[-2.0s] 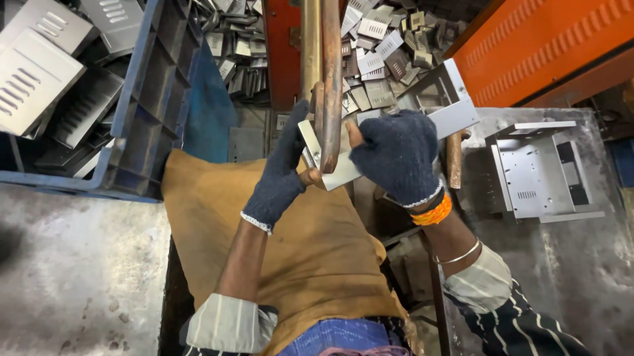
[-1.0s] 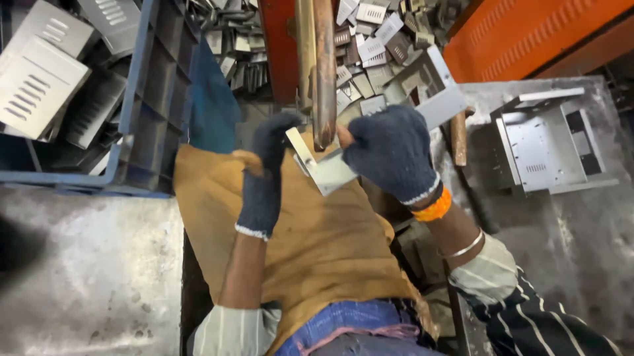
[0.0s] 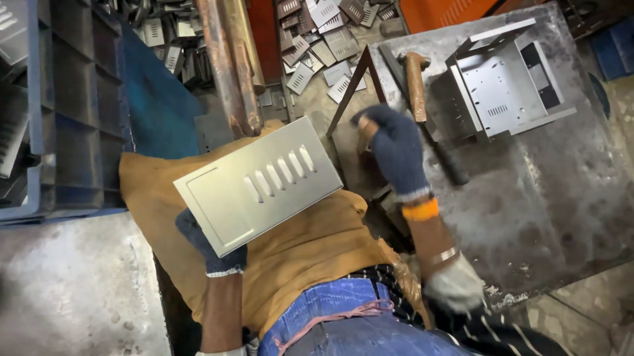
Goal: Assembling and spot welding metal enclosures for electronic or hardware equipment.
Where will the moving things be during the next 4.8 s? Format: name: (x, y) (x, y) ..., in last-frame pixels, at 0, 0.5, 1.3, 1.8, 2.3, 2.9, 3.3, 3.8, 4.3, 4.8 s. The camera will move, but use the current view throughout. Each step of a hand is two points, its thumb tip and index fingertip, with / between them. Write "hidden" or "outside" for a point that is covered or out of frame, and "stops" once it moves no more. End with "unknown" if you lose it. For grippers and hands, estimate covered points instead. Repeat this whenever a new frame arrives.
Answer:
bent metal enclosure with louvered side: (260, 185) (252, 183) (248, 169) (245, 175) (248, 177) (271, 197) (173, 163) (138, 117) (138, 122) (155, 95)
copper-coloured hammer: (415, 85) (407, 86) (349, 224) (364, 239) (379, 149) (393, 95) (403, 113) stops
left hand: (201, 211)/(204, 213) (210, 196)/(213, 199) (198, 191)/(212, 195) (193, 195)/(206, 194) (197, 196)/(209, 200) (213, 189)/(213, 219) (232, 147)/(214, 167) (217, 119)/(204, 125) (223, 123)/(212, 119) (230, 104)/(218, 98)
right hand: (364, 123)/(360, 121) (394, 102)/(427, 75) (327, 216)/(337, 198) (338, 235)/(337, 212) (369, 127)/(375, 121) (392, 113)/(400, 81) (292, 163)/(288, 121) (254, 156)/(264, 84) (257, 158)/(267, 89) (294, 103)/(274, 72)

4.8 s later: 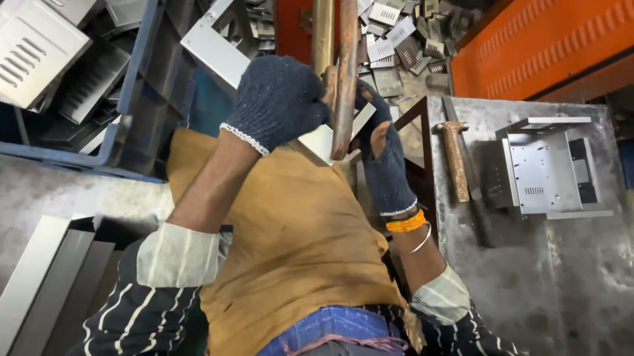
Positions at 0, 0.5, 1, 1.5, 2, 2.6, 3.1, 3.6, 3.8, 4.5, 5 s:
bent metal enclosure with louvered side: (272, 89) (265, 102) (301, 196) (552, 176) (587, 154) (542, 149) stops
copper-coloured hammer: (456, 160) (456, 160) (456, 160) (456, 160) (456, 160) (452, 138) (443, 131) (460, 130) (445, 149) stops
bent metal enclosure base: (35, 277) (35, 277) (35, 277) hidden hidden hidden hidden hidden hidden (10, 299) (48, 258)
left hand: (319, 111)/(308, 103) (317, 122)/(306, 116) (350, 191)/(334, 201) (526, 260)/(548, 232) (460, 226)/(471, 216) (449, 239)/(456, 228) (445, 235)/(449, 228) (433, 228)/(440, 217) (396, 198)/(397, 188) (62, 300)/outside (93, 250)/(30, 263)
right hand: (386, 125)/(366, 91) (369, 152)/(365, 100) (393, 214)/(386, 154) outside/(620, 201) (532, 151)/(547, 146) (447, 158)/(461, 144) (443, 151)/(455, 135) (451, 151)/(471, 134) (401, 157)/(404, 143) (219, 237)/(217, 232) (144, 246)/(141, 238)

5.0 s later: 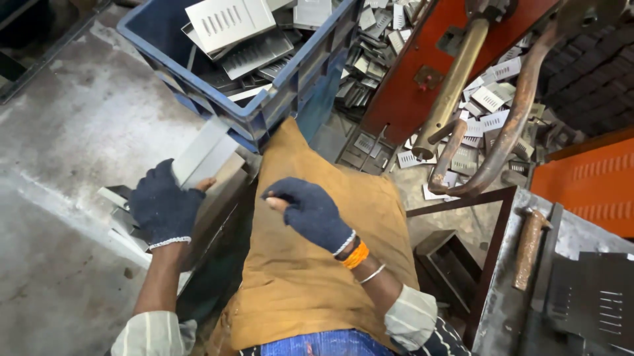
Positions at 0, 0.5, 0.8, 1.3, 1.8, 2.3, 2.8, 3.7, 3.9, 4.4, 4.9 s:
bent metal enclosure base: (183, 168) (141, 157) (265, 119) (341, 95) (344, 99) (611, 141) (622, 210) (551, 209) (557, 210) (577, 210) (597, 168)
louvered metal side panel: (230, 20) (230, 20) (230, 20) (252, 12) outside (318, 167) (383, 178) (411, 215) (416, 212) (427, 195) (444, 145)
left hand: (215, 180)/(172, 165) (169, 202)/(166, 172) (253, 149)/(240, 119) (263, 53)/outside (276, 39)/(239, 2) (312, 151)/(346, 167) (359, 170)/(383, 171) (407, 170)/(420, 180) (408, 169)/(424, 178) (444, 234)/(414, 170) (459, 193)/(420, 133)
right hand: (270, 201)/(269, 194) (231, 198)/(211, 151) (304, 178)/(311, 156) (348, 171)/(370, 172) (349, 172)/(370, 172) (508, 230)/(562, 227) (574, 239)/(566, 210) (482, 243)/(490, 222) (487, 240)/(496, 220) (492, 245)/(491, 223) (513, 196)/(506, 172)

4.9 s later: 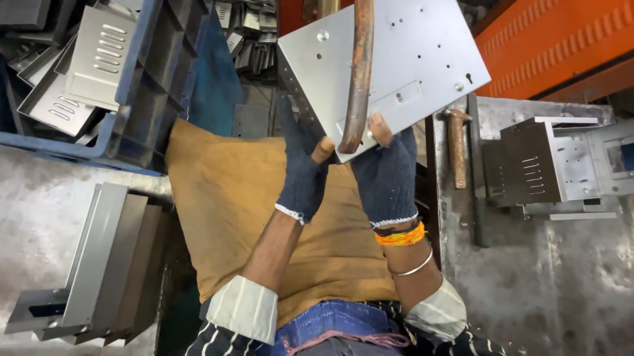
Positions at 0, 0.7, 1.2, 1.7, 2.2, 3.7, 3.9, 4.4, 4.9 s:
bent metal enclosure base: (384, 71) (382, 65) (382, 73) (376, 103) (392, 89) (389, 77) (380, 70) (359, 73) (353, 66)
louvered metal side panel: (299, 99) (297, 92) (314, 136) (331, 181) (370, 168) hidden hidden hidden hidden
left hand: (331, 140)/(285, 94) (331, 134)/(287, 85) (334, 145)/(289, 93) (277, 139)/(280, 103) (319, 138)/(330, 115) (345, 158)/(332, 125) (323, 155)/(303, 110) (294, 156)/(284, 129) (284, 143)/(281, 126)
right hand: (379, 120)/(373, 98) (379, 114)/(368, 96) (371, 124)/(379, 97) (403, 151)/(389, 124) (430, 108)/(418, 98) (429, 97)/(417, 78) (420, 95)/(410, 68) (399, 101)/(394, 68) (400, 92)/(392, 71)

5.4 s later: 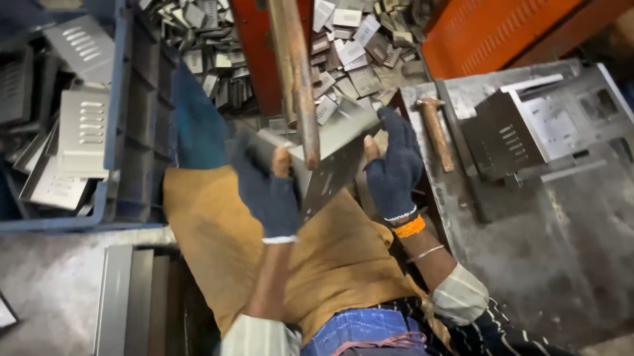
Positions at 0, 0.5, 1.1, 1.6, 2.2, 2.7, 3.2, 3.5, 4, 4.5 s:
bent metal enclosure base: (317, 158) (355, 120) (354, 110) (369, 122) (325, 211) (251, 168) (229, 131) (230, 131) (236, 133) (242, 129)
louvered metal side panel: (267, 153) (293, 138) (295, 143) (296, 147) (325, 197) (326, 166) (324, 132) stops
left hand: (266, 150)/(226, 140) (307, 160)/(276, 100) (304, 168)/(280, 108) (247, 147)/(288, 113) (262, 204)/(263, 213) (294, 140)/(273, 164) (296, 129)/(270, 147) (294, 130)/(268, 145) (295, 130)/(272, 145) (297, 121)/(274, 131)
right hand: (366, 137)/(384, 113) (329, 114)/(352, 132) (323, 120)/(348, 135) (335, 122)/(357, 132) (386, 180)/(381, 172) (333, 177)/(340, 128) (315, 169)/(322, 113) (322, 164)/(323, 112) (318, 167)/(315, 111) (329, 153)/(337, 105)

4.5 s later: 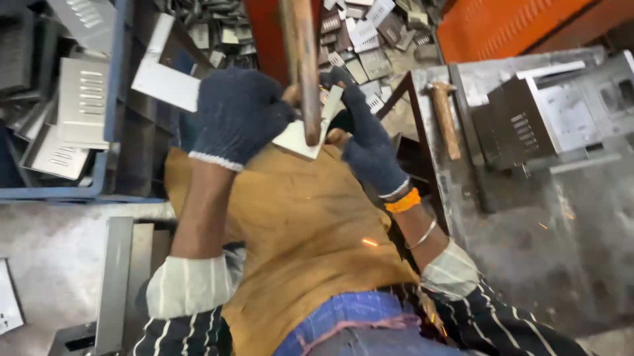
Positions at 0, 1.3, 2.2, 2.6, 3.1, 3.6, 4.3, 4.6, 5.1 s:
bent metal enclosure base: (236, 101) outside (512, 124) (512, 124) (512, 124) (512, 124) (512, 124) (512, 124) hidden
bent metal enclosure base: (114, 285) (114, 285) (114, 285) (93, 281) (46, 311) (150, 174) (226, 146) (219, 141) (418, 65)
louvered metal side panel: (84, 103) (84, 103) (84, 103) (84, 103) (84, 103) (84, 103) (98, 101) (80, 96) (149, 183)
left hand: (299, 97)/(274, 108) (512, 224)/(519, 198) (326, 182)/(330, 158) (143, 259)/(86, 253) (109, 298)/(67, 292) (173, 197)/(109, 176) (109, 120)/(70, 122) (77, 103)/(67, 117) (143, 167)/(177, 136)
right hand: (331, 134)/(343, 83) outside (338, 169)/(337, 165) (223, 228)/(223, 222) (130, 290)/(73, 268) (226, 201)/(219, 164) (257, 184)/(276, 158) (249, 185)/(270, 162) (484, 108)/(483, 59)

